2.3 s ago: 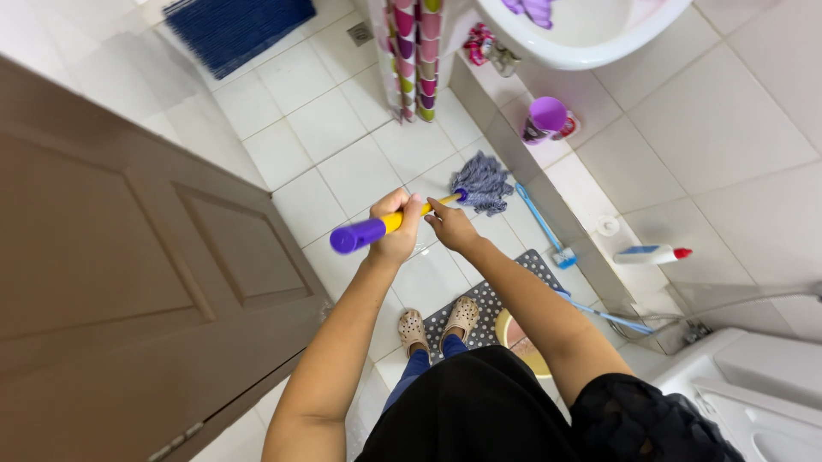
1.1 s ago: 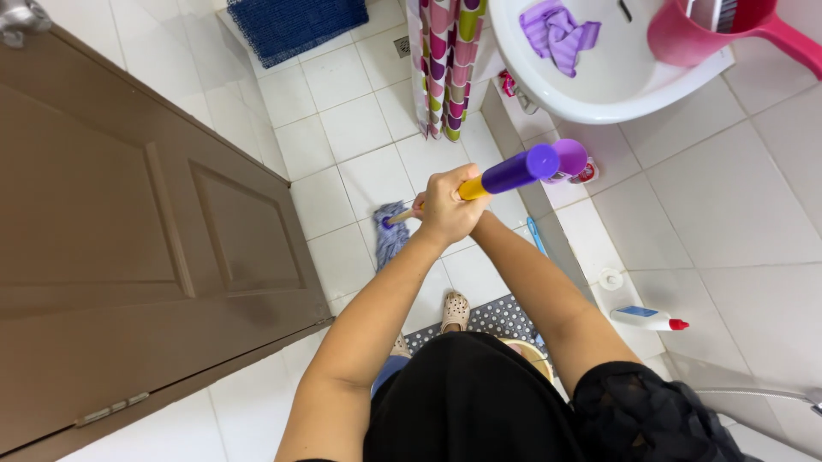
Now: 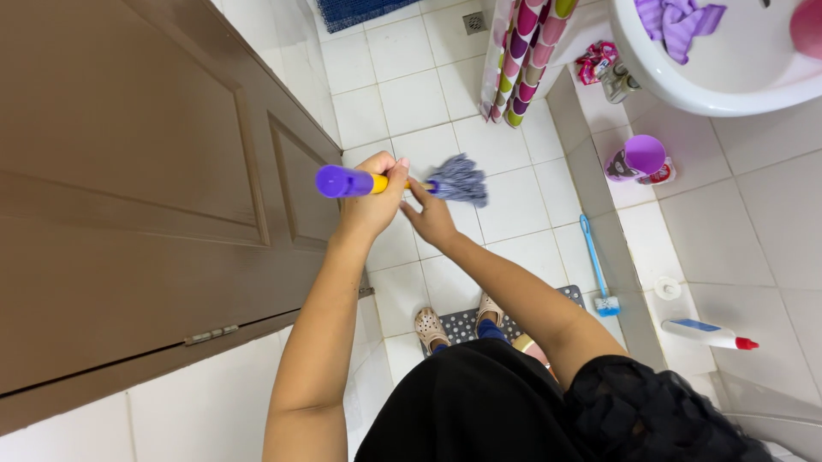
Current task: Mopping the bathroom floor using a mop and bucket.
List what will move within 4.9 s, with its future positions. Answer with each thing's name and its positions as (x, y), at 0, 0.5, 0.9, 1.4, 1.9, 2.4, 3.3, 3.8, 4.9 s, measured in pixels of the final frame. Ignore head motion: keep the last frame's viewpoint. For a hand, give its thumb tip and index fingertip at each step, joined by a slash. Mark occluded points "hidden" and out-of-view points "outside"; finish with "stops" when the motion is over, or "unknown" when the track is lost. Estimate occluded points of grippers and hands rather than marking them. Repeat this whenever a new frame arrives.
string mop with yellow and purple handle: (411, 184) (398, 208) (478, 187) (572, 159) (520, 83) (448, 48) (395, 1) outside outside
left hand: (407, 162)/(396, 182) (434, 195)/(412, 206) (523, 180)/(515, 185) (607, 166)/(594, 168) (523, 52)/(514, 71) (435, 15)/(421, 34) outside outside outside
right hand: (400, 206)/(407, 177) (387, 202)/(383, 206) (465, 185)/(464, 176) (557, 163)/(565, 148) (509, 100)/(512, 94) (452, 77)/(456, 66) (384, 32)/(386, 28) outside outside

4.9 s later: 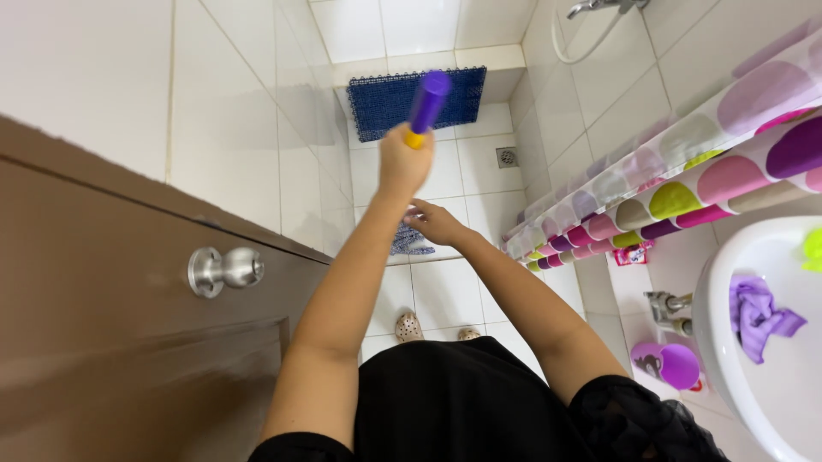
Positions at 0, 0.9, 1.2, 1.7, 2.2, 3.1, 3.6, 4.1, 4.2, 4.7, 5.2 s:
string mop with yellow and purple handle: (411, 180) (432, 318) (401, 368) outside (406, 427) (399, 387) outside (380, 399) (379, 369) (382, 326) (403, 408)
left hand: (430, 129)/(426, 143) (436, 289)/(432, 295) (412, 351)/(408, 356) outside/(422, 459) (453, 419)/(442, 408) (430, 371)/(422, 360) outside (417, 421)/(414, 422) (413, 385)/(411, 386) (398, 331)/(404, 330) outside
right hand: (406, 223)/(402, 206) (449, 270)/(437, 252) (418, 436)/(388, 419) outside outside outside outside outside outside (401, 398)/(405, 406) (428, 389)/(416, 394)

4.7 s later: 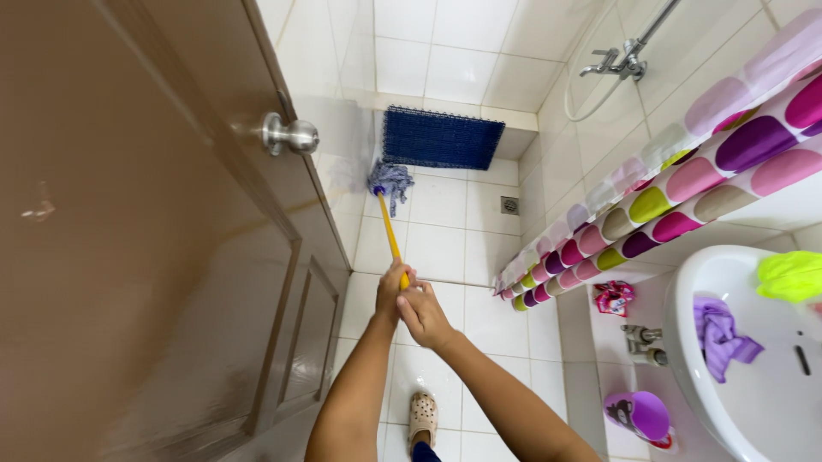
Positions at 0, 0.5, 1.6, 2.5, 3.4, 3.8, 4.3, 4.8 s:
string mop with yellow and purple handle: (393, 244) (397, 317) (429, 259) (468, 239) (434, 346) (470, 265) (501, 233) (481, 285)
left hand: (402, 264)/(407, 268) (422, 364)/(413, 346) (455, 333)/(436, 325) (481, 282)/(480, 283) (458, 413)/(436, 420) (489, 306)/(478, 312) (511, 267)/(508, 259) (463, 304)/(471, 304)
right hand: (401, 296)/(400, 309) (415, 329)/(402, 334) (419, 266)/(420, 271) (460, 258)/(464, 260) (427, 315)/(426, 323) (451, 262)/(449, 270) (484, 240)/(482, 245) (454, 280)/(453, 286)

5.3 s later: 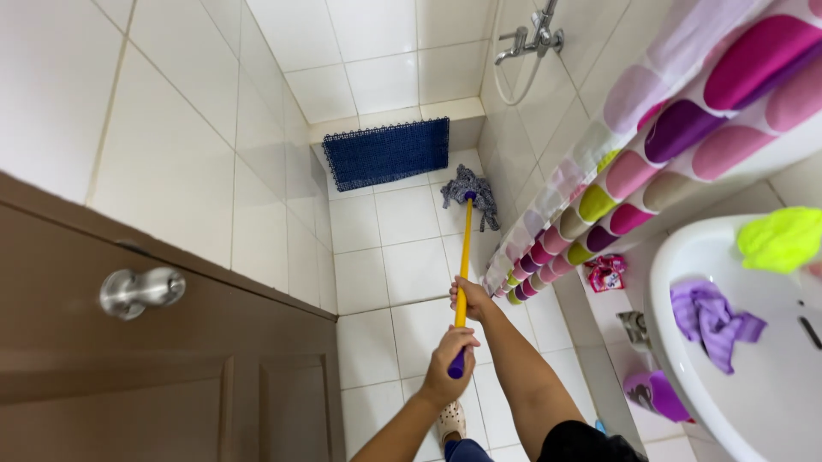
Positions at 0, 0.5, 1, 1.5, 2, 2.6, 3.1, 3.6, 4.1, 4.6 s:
string mop with yellow and purple handle: (464, 268) (444, 233) (422, 231) (370, 149) (411, 126) (413, 111) (404, 87) (398, 37) (386, 1) outside
left hand: (471, 350)/(476, 345) (429, 290)/(430, 284) (407, 240)/(409, 238) (363, 123)/(367, 121) (403, 88)/(406, 82) (406, 65)/(397, 69) (385, 34)/(375, 44) (352, 2)/(338, 13) outside outside
right hand: (455, 276)/(453, 284) (432, 266)/(434, 246) (408, 252)/(411, 228) (413, 220)/(412, 216) (424, 150)/(411, 157) (424, 136)/(416, 138) (420, 108)/(410, 113) (416, 66)/(408, 70) (407, 41)/(397, 45) (394, 20)/(382, 18)

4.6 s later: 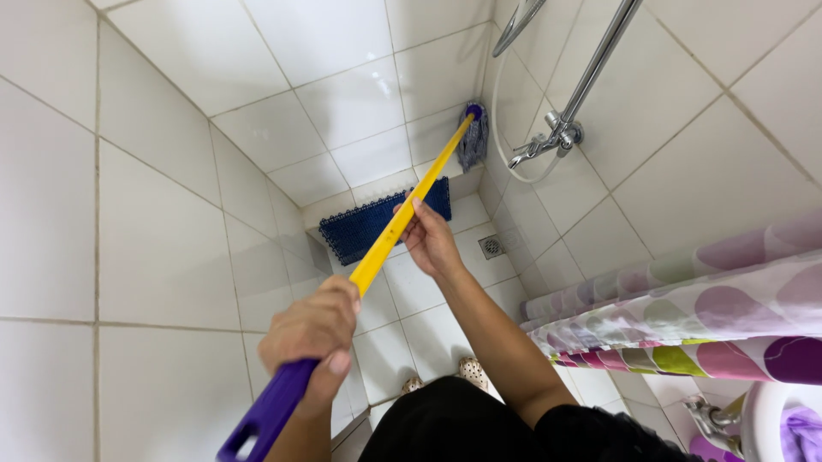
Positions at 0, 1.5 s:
string mop with yellow and purple handle: (408, 209) (348, 289)
left hand: (349, 354)/(331, 357) (369, 405)/(353, 427)
right hand: (421, 201)/(405, 197) (349, 262)/(342, 273)

